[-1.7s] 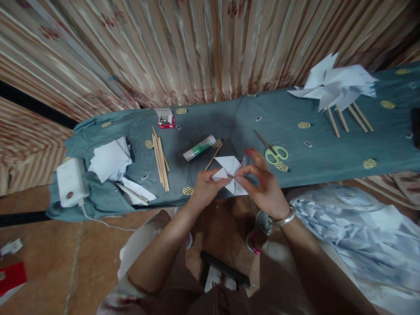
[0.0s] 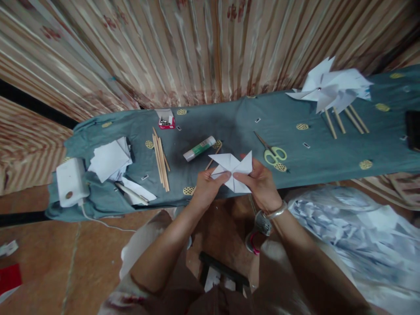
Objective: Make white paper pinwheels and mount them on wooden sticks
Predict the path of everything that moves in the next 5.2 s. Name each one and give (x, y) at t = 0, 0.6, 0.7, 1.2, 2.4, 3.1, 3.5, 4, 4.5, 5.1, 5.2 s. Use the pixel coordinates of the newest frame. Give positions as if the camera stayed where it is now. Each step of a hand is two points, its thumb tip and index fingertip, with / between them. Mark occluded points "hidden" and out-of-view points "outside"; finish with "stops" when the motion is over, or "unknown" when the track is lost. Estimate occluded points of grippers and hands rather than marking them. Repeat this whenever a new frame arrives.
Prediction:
left hand: (232, 174)/(231, 172) (220, 167)/(214, 158) (216, 163)/(215, 158) (223, 175)/(229, 173) (231, 179)/(234, 177) (229, 179)/(230, 168) (229, 179)/(229, 167) (231, 179)/(229, 166) (240, 177)/(235, 172) (235, 173)/(232, 176) (235, 172)/(230, 177)
right hand: (232, 173)/(239, 159) (237, 168)/(241, 159) (237, 169)/(241, 159) (239, 176)/(240, 163) (233, 178)/(237, 165) (233, 180)/(235, 167) (232, 181)/(234, 168) (233, 178)/(236, 167) (235, 171)/(239, 163) stops

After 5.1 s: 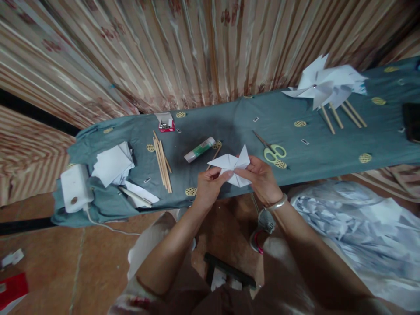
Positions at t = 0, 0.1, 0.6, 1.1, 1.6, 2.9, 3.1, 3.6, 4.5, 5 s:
white paper pinwheel: (234, 169) (232, 169) (230, 166) (209, 156) (216, 160) (228, 162) (227, 163) (226, 164) (226, 164) (229, 167)
left hand: (236, 171)/(233, 175) (235, 171)/(231, 176) (230, 169)/(227, 169) (211, 158)/(208, 157) (218, 164)/(216, 163) (232, 168)/(225, 176) (232, 168)/(227, 173) (232, 169)/(227, 174) (232, 172)/(230, 164) (235, 173)/(230, 170)
right hand: (234, 170)/(238, 160) (233, 170)/(237, 160) (241, 164)/(244, 155) (256, 159)/(250, 157) (247, 161)/(244, 161) (232, 170)/(232, 171) (232, 171)/(233, 171) (232, 172)/(232, 171) (231, 170)/(231, 171) (231, 171)/(243, 151)

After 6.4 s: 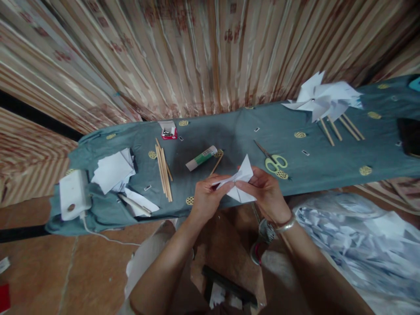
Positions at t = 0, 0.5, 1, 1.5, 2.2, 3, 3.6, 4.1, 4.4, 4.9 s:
white paper pinwheel: (237, 182) (237, 181) (238, 181) (238, 182) (235, 180) (234, 180) (249, 181) (249, 186) (251, 186) (252, 194)
wooden stick: (216, 165) (216, 165) (216, 165) (216, 165) (216, 165) (216, 165) (217, 162) (242, 167) (248, 175) (248, 182)
left hand: (235, 184)/(235, 179) (235, 183)/(235, 179) (233, 184)/(235, 179) (232, 185)/(235, 179) (240, 184)/(231, 175) (238, 184)/(231, 175) (216, 168)/(219, 161) (242, 171)/(240, 169) (245, 182)/(245, 181) (246, 191)/(247, 188)
right hand: (237, 183)/(239, 173) (236, 183)/(239, 174) (235, 181)/(239, 174) (236, 182)/(240, 175) (235, 181)/(239, 173) (234, 184)/(237, 174) (253, 182)/(252, 171) (252, 189)/(254, 177) (257, 190)/(264, 175) (259, 197)/(267, 181)

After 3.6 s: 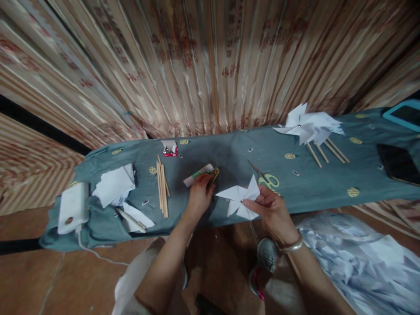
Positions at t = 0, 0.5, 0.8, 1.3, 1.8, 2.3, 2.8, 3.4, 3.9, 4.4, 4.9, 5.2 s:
white paper pinwheel: (241, 199) (241, 204) (243, 204) (243, 212) (244, 215) (236, 215) (239, 213) (239, 213) (240, 213) (240, 214) (245, 208) (242, 199)
wooden stick: (213, 179) (234, 186) (237, 195) (237, 202) (236, 202) (231, 210) (229, 214) (243, 201) (245, 200) (245, 201) (231, 226) (223, 241)
left hand: (213, 185)/(216, 179) (235, 190)/(234, 187) (237, 200)/(238, 199) (238, 209)/(239, 206) (239, 211)/(240, 209) (240, 206)/(237, 210) (238, 207)/(235, 209) (241, 212)/(239, 217) (241, 213)/(240, 215) (240, 213)/(238, 218) (241, 210)/(242, 216) (241, 210)/(240, 211)
right hand: (244, 200)/(244, 190) (243, 207)/(246, 196) (248, 209)/(254, 194) (249, 216)/(256, 201) unknown

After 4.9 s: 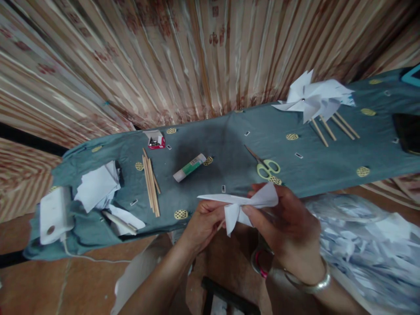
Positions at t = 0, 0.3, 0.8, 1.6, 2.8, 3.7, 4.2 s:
white paper pinwheel: (240, 206) (236, 194) (212, 198) (212, 200) stops
wooden stick: (224, 226) (216, 239) (203, 261) (214, 255) stops
left hand: (236, 208)/(237, 213) (235, 207)/(235, 207) (217, 215)/(216, 218) (214, 214)/(213, 217) (209, 214)/(217, 222) (214, 220)/(221, 227) (219, 245)/(228, 241)
right hand: (246, 207)/(252, 190) (239, 195)/(241, 184) (212, 203)/(218, 192) (214, 202)/(214, 196) stops

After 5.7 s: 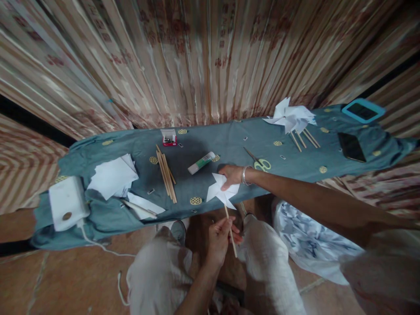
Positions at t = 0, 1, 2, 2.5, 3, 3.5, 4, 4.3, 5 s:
white paper pinwheel: (222, 190) (224, 147) (229, 141) (238, 152) (245, 157) (242, 153) (241, 149) (238, 152) (231, 157)
wooden stick: (230, 227) (228, 189) (230, 176) (231, 185) (230, 177) (226, 170) (226, 166) hidden hidden
small metal thumbtack: hidden (224, 146) (229, 141) (238, 152) (245, 156) (242, 153) (241, 149) (238, 152) hidden
left hand: (233, 218)/(235, 220) (235, 178)/(234, 180) (233, 173)/(232, 171) (237, 181)/(236, 181) (231, 180)/(232, 181) (227, 172)/(229, 173) (225, 167)/(226, 173) (224, 165)/(226, 171) (232, 159)/(232, 160)
right hand: (223, 192)/(221, 185) (247, 163)/(239, 164) (232, 185)/(231, 189) (266, 153)/(267, 149) (250, 155)/(249, 155) (245, 152)/(242, 153) (242, 147)/(240, 145) (242, 149)/(237, 144) (234, 157)/(229, 149)

